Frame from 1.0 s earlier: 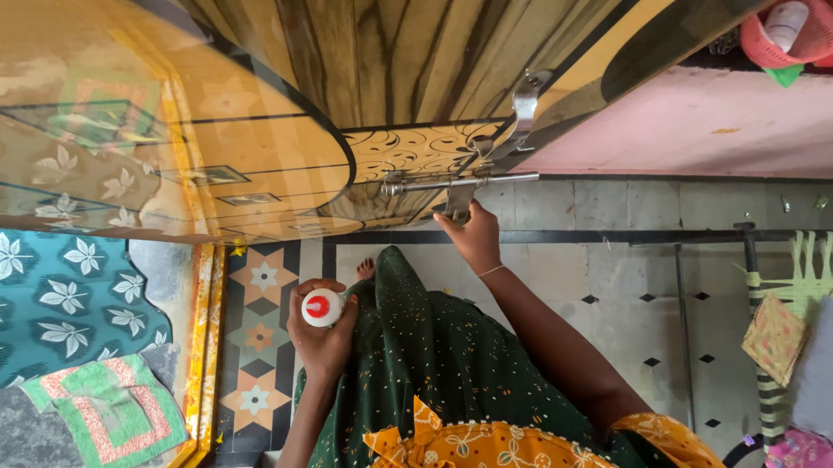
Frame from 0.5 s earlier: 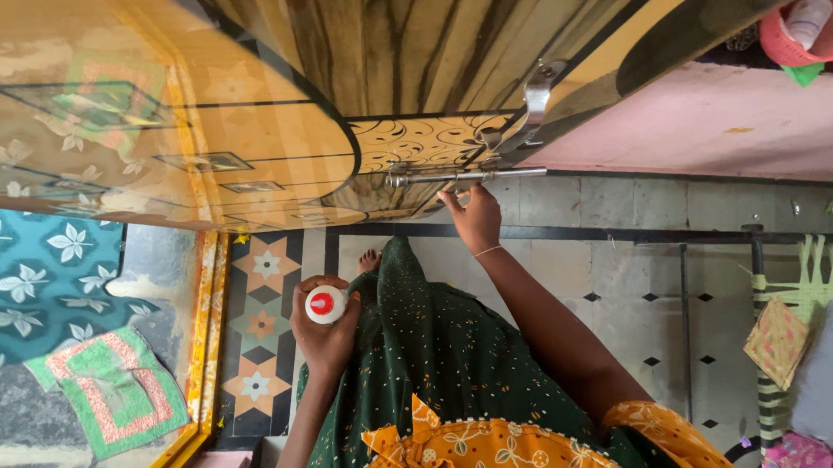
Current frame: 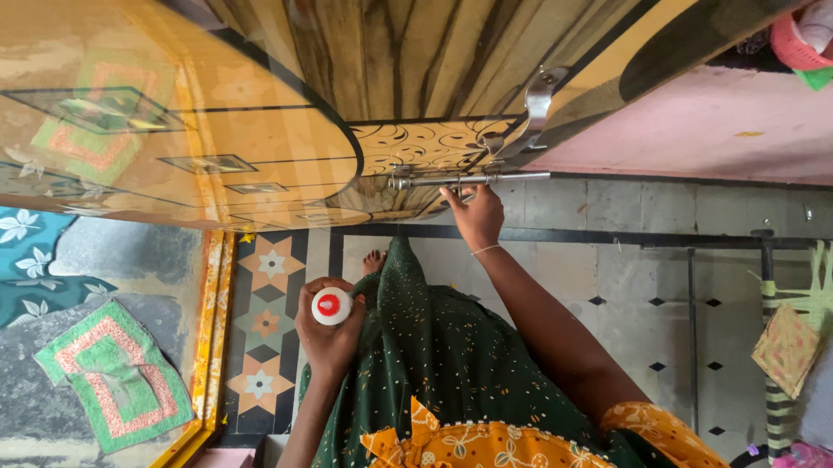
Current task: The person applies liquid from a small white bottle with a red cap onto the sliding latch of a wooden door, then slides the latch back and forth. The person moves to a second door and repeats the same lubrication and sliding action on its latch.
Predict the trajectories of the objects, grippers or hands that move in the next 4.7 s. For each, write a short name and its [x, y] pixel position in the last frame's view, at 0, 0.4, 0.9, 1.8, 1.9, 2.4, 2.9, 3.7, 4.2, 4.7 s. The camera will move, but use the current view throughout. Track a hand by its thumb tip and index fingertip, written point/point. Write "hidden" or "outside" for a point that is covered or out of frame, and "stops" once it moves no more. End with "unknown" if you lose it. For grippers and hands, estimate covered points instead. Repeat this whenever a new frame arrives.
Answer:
metal sliding latch bolt: [469, 179] [467, 179] [469, 182] [449, 180] [440, 180] [443, 179] [469, 178] stops
right hand: [441, 192]/[467, 191] [444, 198]/[473, 190] [446, 191]/[470, 184] [428, 214]/[447, 204] [420, 216]/[439, 208] [419, 216]/[445, 204] [443, 209]/[480, 191] [443, 194]/[470, 178] [444, 198]/[470, 178] [443, 215]/[470, 189]

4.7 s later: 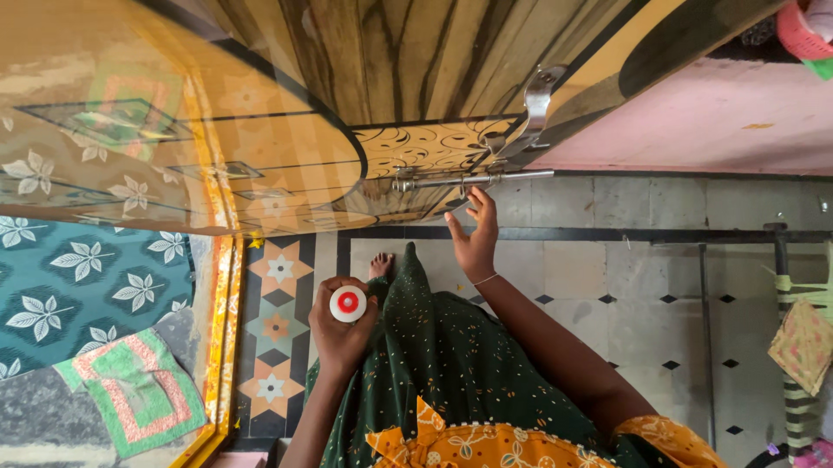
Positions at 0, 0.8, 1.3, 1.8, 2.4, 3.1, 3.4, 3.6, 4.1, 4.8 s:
small white bottle with red cap: [348, 304] [346, 301] [350, 298] [357, 305] [395, 319] [416, 353] [407, 331] [382, 323] [401, 329] [243, 215]
metal sliding latch bolt: [472, 179] [472, 180] [457, 180] [437, 182] [449, 179] [470, 181] [473, 182] [474, 185] [471, 171] [440, 192]
glossy patterned wooden door: [355, 105] [355, 105] [355, 105] [355, 105] [355, 105] [355, 105] [355, 105] [346, 90] [342, 84] [362, 75]
left hand: [372, 298]/[355, 286] [370, 294]/[353, 284] [374, 292]/[356, 280] [379, 298]/[360, 285] [412, 316]/[394, 303] [432, 354]/[414, 336] [420, 335]/[406, 314] [392, 329]/[382, 307] [409, 337]/[406, 314] [266, 212]/[250, 192]
right hand: [448, 215]/[474, 189] [448, 210]/[479, 183] [439, 206]/[447, 201] [419, 188]/[421, 205] [436, 183]/[439, 200] [454, 185]/[457, 200] [456, 186]/[460, 200] [457, 190]/[459, 202] [451, 181]/[455, 189] [424, 201]/[429, 201]

